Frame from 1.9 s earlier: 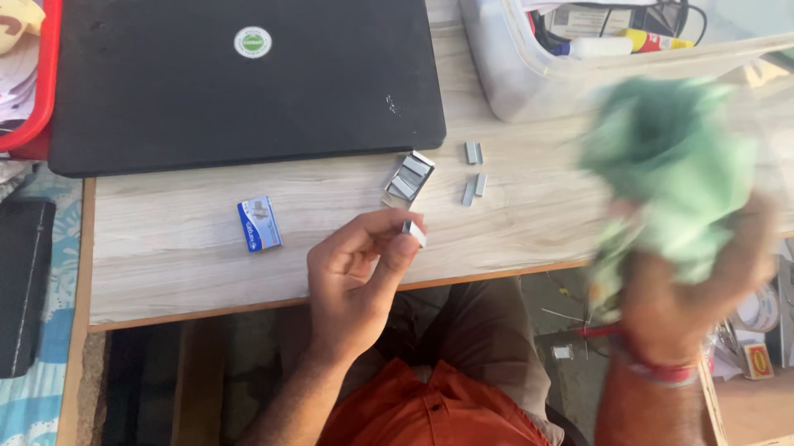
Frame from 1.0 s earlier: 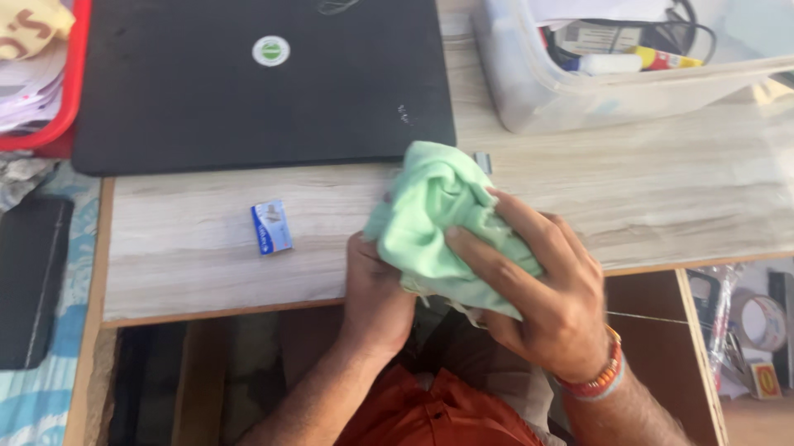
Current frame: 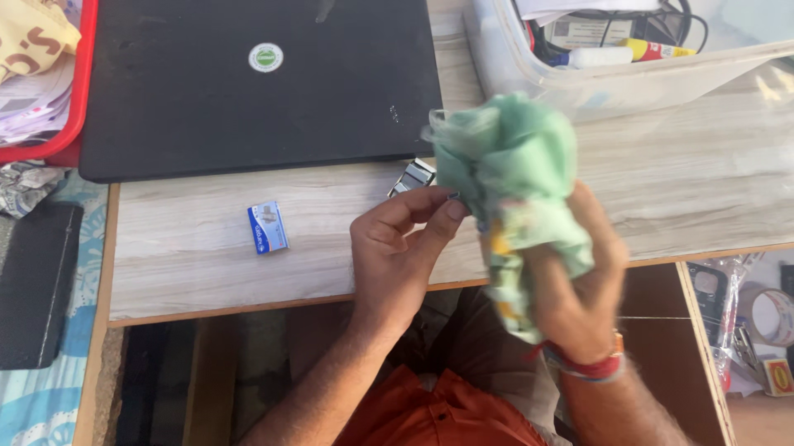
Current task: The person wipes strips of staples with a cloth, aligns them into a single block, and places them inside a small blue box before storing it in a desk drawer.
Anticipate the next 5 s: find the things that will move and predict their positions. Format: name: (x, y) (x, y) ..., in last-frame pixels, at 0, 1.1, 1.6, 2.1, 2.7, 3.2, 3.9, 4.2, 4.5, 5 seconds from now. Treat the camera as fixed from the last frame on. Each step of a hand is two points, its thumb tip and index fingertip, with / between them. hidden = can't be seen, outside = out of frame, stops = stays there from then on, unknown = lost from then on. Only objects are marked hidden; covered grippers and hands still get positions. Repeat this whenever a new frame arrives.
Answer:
light green cloth: (515, 192) (650, 156) (614, 182) stops
block of staple strips: (454, 196) (408, 205) (424, 232) (424, 197) (414, 183) hidden hidden hidden hidden hidden
left hand: (454, 216)/(455, 198) (407, 212)/(396, 205) (422, 240)/(414, 227) (407, 233)/(383, 190) (411, 231)/(388, 191) stops
right hand: (541, 244)/(553, 180) (635, 199)/(660, 149) (449, 245)/(441, 217) (429, 204)/(422, 186) (415, 190)/(424, 180) (416, 190)/(419, 183) (436, 184)/(417, 174) (439, 187)/(413, 176) (448, 184)/(413, 176) (451, 199)/(412, 188)

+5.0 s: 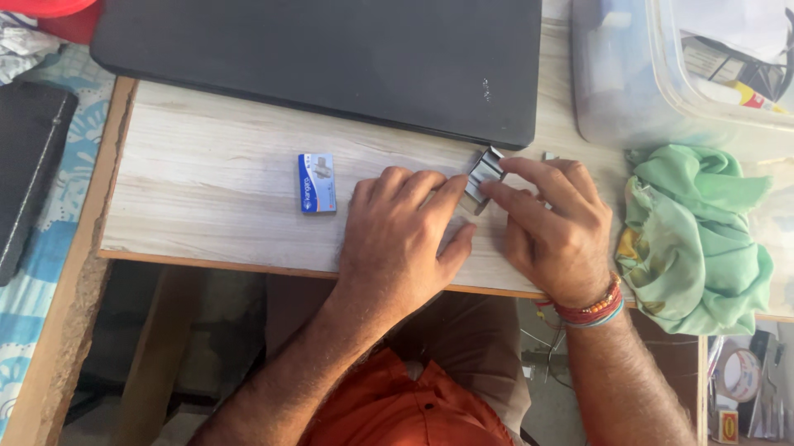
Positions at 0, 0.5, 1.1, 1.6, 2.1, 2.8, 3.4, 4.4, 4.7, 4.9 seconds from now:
staple strip: hidden hidden (501, 175) (473, 185) (471, 191) (467, 192) (465, 188) stops
left hand: (469, 233)/(459, 181) (469, 232)/(460, 182) (471, 236)/(461, 187) (471, 202)/(468, 182) (467, 197)/(472, 177) (461, 197)/(471, 176) (452, 191)/(458, 174) stops
right hand: (524, 207)/(489, 184) (504, 190)/(493, 171) (514, 178)/(515, 167) (489, 195)/(490, 179) (485, 204)/(489, 181) (488, 208)/(487, 183) (506, 185)/(509, 168) (497, 192)/(496, 179) (490, 191)/(490, 181) (495, 194)/(487, 184)

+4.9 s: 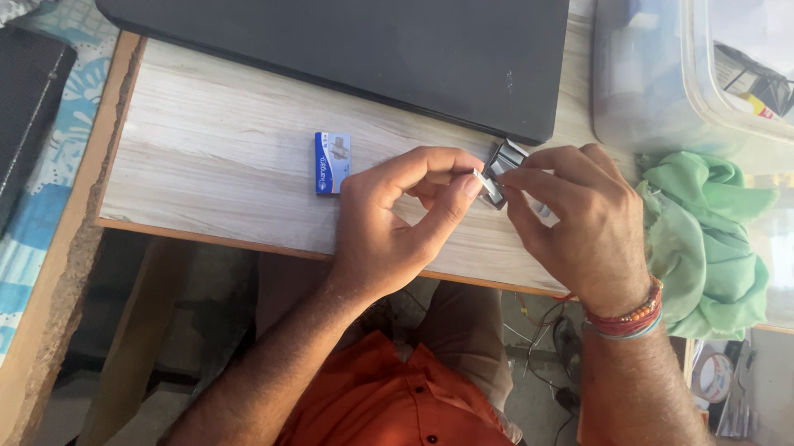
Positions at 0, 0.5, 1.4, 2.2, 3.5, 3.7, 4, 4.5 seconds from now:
staple strip: (485, 182) (485, 183) (578, 220) (569, 254) (539, 212) (540, 214) (540, 212) (525, 211)
left hand: (474, 182)/(475, 167) (472, 183)/(475, 168) (572, 223)/(571, 205) (559, 249)/(567, 247) (482, 163)/(478, 173) (484, 159)/(474, 171) (494, 158)/(481, 167) (484, 167)/(489, 160)
right hand: (513, 189)/(506, 179) (512, 184)/(506, 173) (573, 238)/(593, 219) (564, 258)/(584, 242) (538, 222)/(546, 212) (539, 225)/(544, 213) (540, 224)/(545, 213) (532, 219)/(534, 199)

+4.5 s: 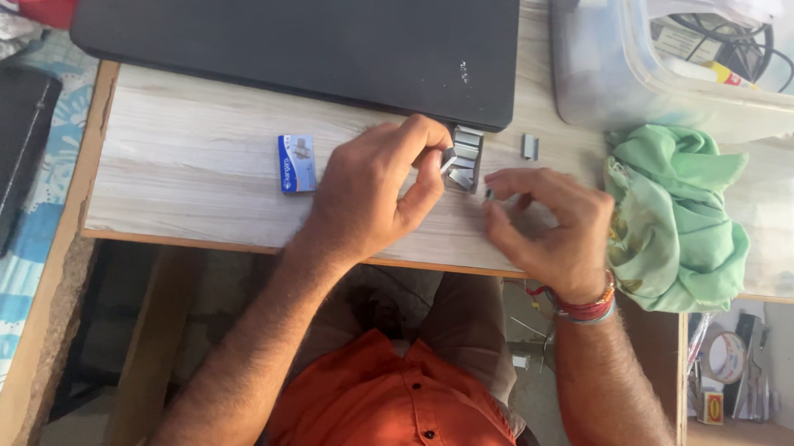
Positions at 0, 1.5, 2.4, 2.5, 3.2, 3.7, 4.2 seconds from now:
small open staple tray: (464, 160) (464, 160) (454, 152) (452, 152) stops
left hand: (439, 153)/(442, 147) (428, 168)/(421, 159) (438, 174)/(438, 161) stops
right hand: (497, 201)/(496, 182) (465, 183)/(469, 174) (472, 163)/(473, 150) (473, 160)/(470, 146) (468, 177)/(463, 160) (467, 164)/(458, 151) (466, 161)/(462, 150)

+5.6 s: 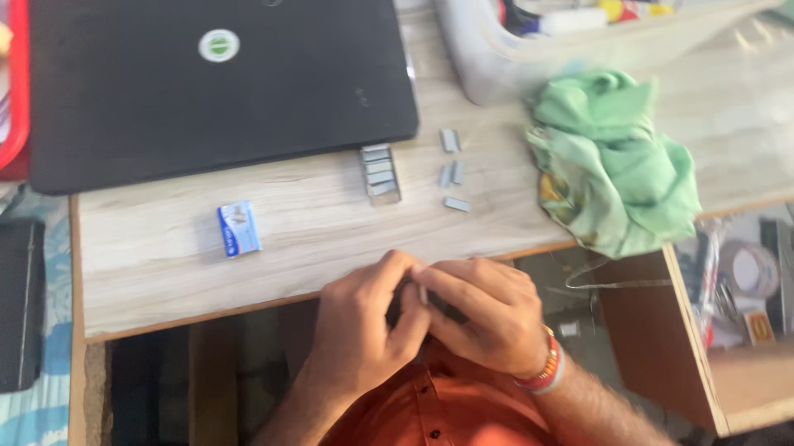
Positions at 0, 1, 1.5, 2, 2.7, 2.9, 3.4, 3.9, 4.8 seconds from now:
staple strip: (457, 204) (471, 208) (478, 210) (462, 223) (459, 239) (461, 241) (502, 196) stops
staple strip: (422, 294) (411, 272) (430, 218) (452, 223) (451, 240) (452, 242) (399, 214) (402, 211) (424, 238)
staple strip: (457, 172) (457, 172) (457, 172) (457, 172) (457, 172) (457, 172) (457, 172) (457, 172) (415, 250)
left hand: (416, 287)/(417, 279) (407, 285)/(422, 268) (432, 231)/(439, 214) (452, 240)/(456, 217) (449, 255)/(451, 232) (451, 257)/(453, 233) (397, 226)/(398, 209) (402, 222)/(402, 205) (423, 249)/(423, 229)
right hand: (423, 301)/(424, 269) (466, 226)/(473, 216) (485, 220)/(482, 210) (468, 236)/(474, 216) (463, 251)/(468, 237) (464, 255)/(471, 241) (510, 210)/(511, 200) (454, 205)/(462, 177) (437, 258)/(436, 226)

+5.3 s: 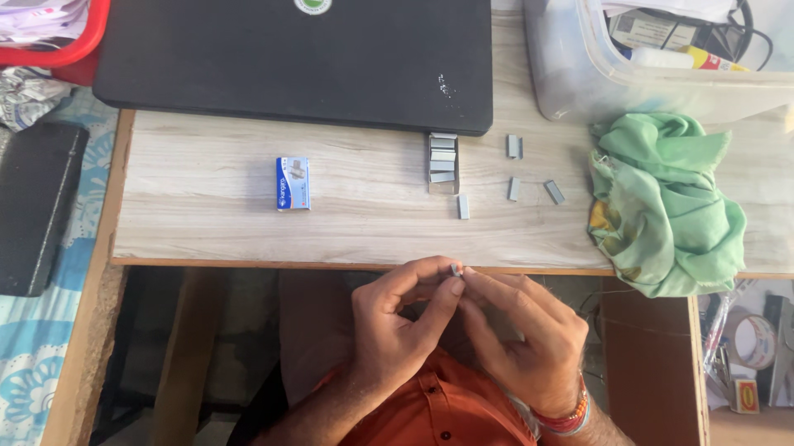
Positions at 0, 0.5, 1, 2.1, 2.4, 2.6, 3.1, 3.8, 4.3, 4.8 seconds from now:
light green cloth: (665, 202) (665, 202) (665, 202) (665, 202) (665, 202) (665, 202) (652, 178) (502, 216) (537, 202) (579, 231)
staple strip: (455, 269) (466, 277) (465, 281) (465, 272) (466, 271) (469, 268) (487, 271) hidden hidden (486, 196)
staple strip: (462, 270) (477, 280) (470, 285) (467, 275) (467, 272) (471, 270) (489, 271) hidden hidden (487, 196)
left hand: (455, 284)/(457, 267) (465, 290)/(465, 270) (465, 291)/(466, 270) (459, 284)/(475, 274) (460, 283)/(476, 276) (467, 283)/(476, 277) (487, 282)/(484, 268) (488, 241)/(494, 222) (475, 217)/(485, 198) (484, 214)/(482, 203)
right hand: (470, 297)/(473, 268) (485, 287)/(494, 268) (484, 292)/(483, 274) (478, 283)/(477, 265) (480, 290)/(483, 256) (558, 264)/(587, 227) (649, 208)/(695, 178) (521, 276)/(522, 241) (558, 258)/(564, 222) (589, 277)/(585, 227)

